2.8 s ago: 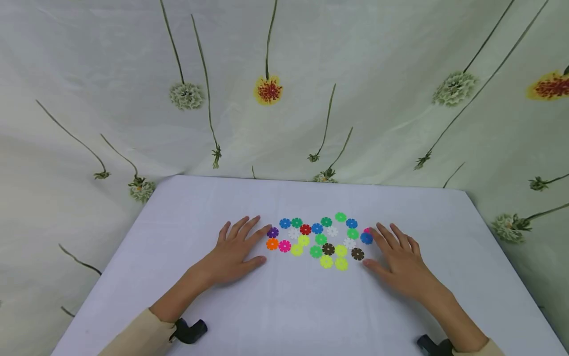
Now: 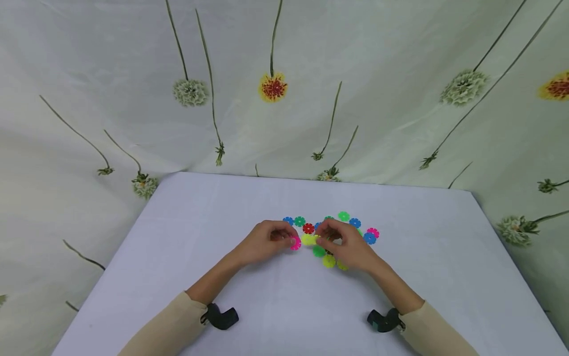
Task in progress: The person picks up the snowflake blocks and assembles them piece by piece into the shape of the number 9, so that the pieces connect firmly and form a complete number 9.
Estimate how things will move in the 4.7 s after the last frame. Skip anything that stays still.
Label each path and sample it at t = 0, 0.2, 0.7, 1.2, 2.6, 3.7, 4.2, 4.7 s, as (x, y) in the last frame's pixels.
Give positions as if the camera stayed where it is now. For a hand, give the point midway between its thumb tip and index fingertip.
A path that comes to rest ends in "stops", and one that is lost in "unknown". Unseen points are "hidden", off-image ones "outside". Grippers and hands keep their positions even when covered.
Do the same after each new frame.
pink snowflake block: (295, 243) (298, 245) (303, 247) (304, 250) (302, 258) (295, 256) (294, 253) (295, 245)
yellow snowflake block: (313, 240) (315, 238) (315, 239) (313, 244) (310, 251) (300, 250) (298, 248) (304, 244)
left hand: (285, 241) (287, 242) (291, 243) (292, 247) (293, 252) (286, 249) stops
right hand: (305, 238) (307, 237) (308, 240) (306, 246) (301, 253) (309, 252) (308, 249) (311, 245)

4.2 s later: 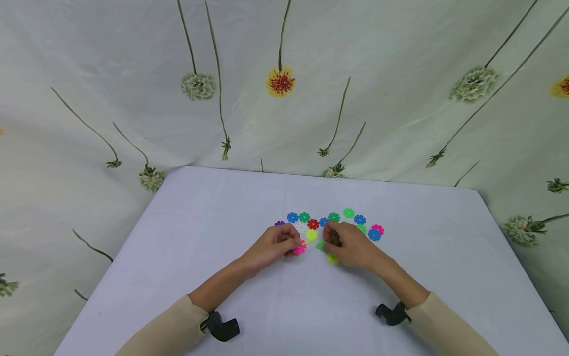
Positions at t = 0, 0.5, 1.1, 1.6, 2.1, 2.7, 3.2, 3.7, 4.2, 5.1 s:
pink snowflake block: (300, 248) (300, 240) (303, 241) (304, 242) (303, 257) (303, 264) (303, 267) (303, 267) (297, 263) (297, 262)
yellow snowflake block: (303, 243) (309, 239) (311, 241) (312, 241) (311, 249) (312, 257) (311, 260) (308, 258) (302, 254) (303, 252)
green snowflake block: (321, 245) (325, 237) (323, 242) (321, 242) (320, 245) (319, 254) (318, 255) (316, 251) (309, 246) (309, 245)
left hand: (290, 243) (290, 244) (291, 245) (295, 245) (298, 243) (300, 250) (301, 253) (298, 251) (292, 247) (291, 245)
right hand: (312, 245) (316, 241) (313, 246) (312, 246) (311, 248) (310, 256) (309, 259) (313, 250) (326, 244) (321, 239)

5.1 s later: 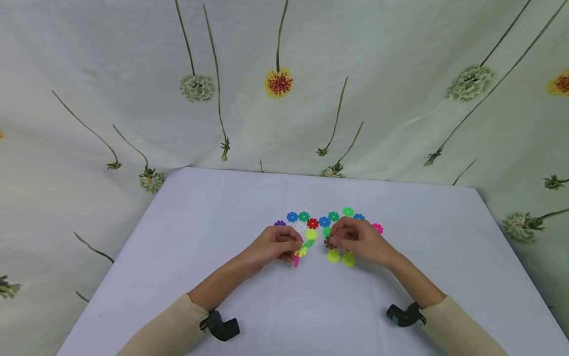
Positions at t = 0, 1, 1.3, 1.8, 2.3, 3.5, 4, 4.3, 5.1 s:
pink snowflake block: (297, 261) (295, 268) (298, 265) (307, 282) (308, 285) (299, 284) (300, 284) (301, 285) (306, 286)
yellow snowflake block: (302, 251) (303, 259) (304, 257) (306, 269) (305, 271) (296, 271) (296, 270) (298, 271) (302, 272)
green snowflake block: (309, 244) (310, 253) (311, 251) (313, 258) (312, 260) (302, 260) (302, 259) (304, 260) (309, 261)
brown snowflake block: (330, 242) (319, 248) (318, 246) (317, 251) (317, 250) (308, 252) (308, 251) (310, 252) (314, 256)
yellow snowflake block: (333, 256) (333, 256) (333, 256) (333, 256) (333, 256) (334, 255) (327, 249) (321, 250) (321, 253)
left hand: (290, 244) (293, 253) (295, 251) (301, 256) (304, 252) (295, 251) (295, 250) (297, 252) (302, 254)
right hand: (320, 239) (309, 245) (308, 244) (306, 247) (309, 245) (322, 256) (318, 250) (313, 250) (314, 253)

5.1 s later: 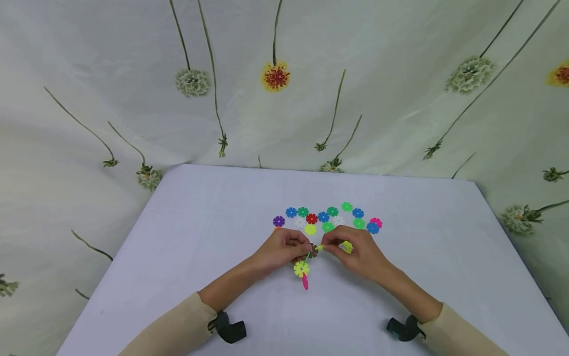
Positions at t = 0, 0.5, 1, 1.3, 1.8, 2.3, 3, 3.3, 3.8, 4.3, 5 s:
pink snowflake block: (305, 282) (308, 287) (311, 288) (309, 286) (310, 286) (311, 287) (311, 290) (308, 290) (306, 292) (325, 301) (329, 307)
yellow snowflake block: (301, 268) (304, 274) (304, 275) (302, 273) (303, 274) (303, 275) (303, 277) (302, 277) (300, 279) (315, 291) (316, 300)
green snowflake block: (308, 257) (309, 263) (307, 263) (305, 261) (306, 261) (305, 264) (306, 264) (304, 265) (303, 267) (313, 279) (312, 288)
brown snowflake block: (313, 251) (315, 254) (310, 254) (309, 252) (309, 253) (310, 255) (310, 255) (309, 256) (308, 258) (311, 267) (309, 276)
yellow snowflake block: (320, 248) (321, 250) (317, 247) (315, 245) (316, 245) (317, 247) (318, 248) (316, 249) (315, 251) (316, 258) (312, 265)
yellow snowflake block: (346, 258) (346, 258) (346, 258) (347, 254) (353, 252) (355, 249) (331, 239) (323, 243) (323, 245) (321, 248) (318, 254)
right hand: (313, 248) (313, 250) (330, 244) (334, 255) (336, 256) (341, 253) (320, 236) (314, 238) (316, 243) (312, 244) (318, 238)

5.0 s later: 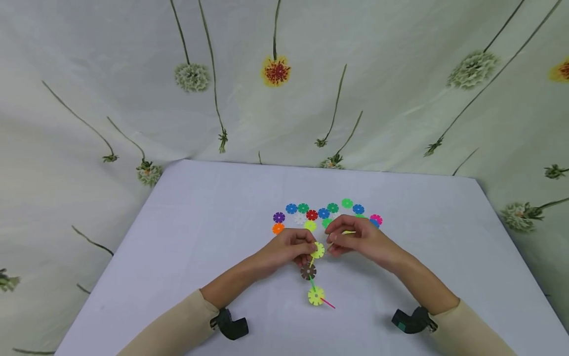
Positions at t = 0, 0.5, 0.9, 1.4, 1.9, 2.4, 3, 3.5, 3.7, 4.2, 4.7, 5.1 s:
yellow snowflake block: (312, 261) (304, 259) (303, 259) (305, 260) (306, 261) (305, 262) (306, 269) stops
yellow snowflake block: (318, 250) (309, 249) (309, 249) (310, 250) (312, 251) (311, 253) (311, 258) stops
yellow snowflake block: (349, 233) (349, 233) (348, 236) (334, 239) (323, 246) (320, 248) stops
brown snowflake block: (363, 237) (363, 237) (363, 237) (363, 237) (363, 237) (363, 237) (363, 237) (363, 237) (364, 238) (365, 238) (353, 240) (335, 246)
right hand: (318, 235) (338, 235) (337, 236) (324, 238) (316, 246) (312, 249) (312, 252) (347, 240) (352, 238) (354, 240) (344, 237) (325, 240)

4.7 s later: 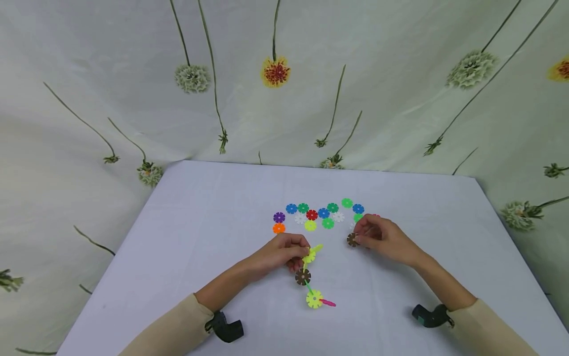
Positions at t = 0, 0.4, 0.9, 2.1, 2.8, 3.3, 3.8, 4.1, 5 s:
pink snowflake block: (328, 303) (323, 307) (323, 310) (343, 314) (336, 313) (334, 311) (335, 309) (337, 308) (341, 309)
yellow snowflake block: (314, 299) (310, 302) (309, 304) (330, 316) (323, 317) (321, 315) (321, 314) (325, 312) (328, 313)
green snowflake block: (309, 288) (306, 290) (305, 292) (321, 308) (313, 310) (311, 309) (311, 307) (314, 305) (317, 306)
brown snowflake block: (303, 277) (300, 278) (301, 280) (312, 300) (302, 302) (300, 301) (301, 299) (303, 298) (306, 298)
yellow snowflake block: (305, 266) (303, 267) (303, 269) (310, 287) (300, 290) (298, 289) (298, 287) (301, 286) (303, 287)
yellow snowflake block: (309, 255) (308, 257) (308, 259) (308, 275) (297, 277) (295, 277) (295, 275) (297, 274) (299, 275)
yellow snowflake block: (318, 248) (318, 251) (317, 253) (316, 263) (304, 265) (302, 264) (301, 262) (303, 262) (306, 263)
brown snowflake block: (353, 239) (335, 245) (326, 248) (320, 252) (310, 257) (307, 256) (307, 254) (309, 254) (312, 255)
green snowflake block: (328, 223) (328, 223) (328, 223) (328, 223) (328, 223) (328, 222) (329, 226) (326, 239) (320, 251)
right hand: (343, 237) (325, 240) (316, 243) (313, 247) (317, 227) (316, 223) (320, 224) (317, 237) (312, 252)

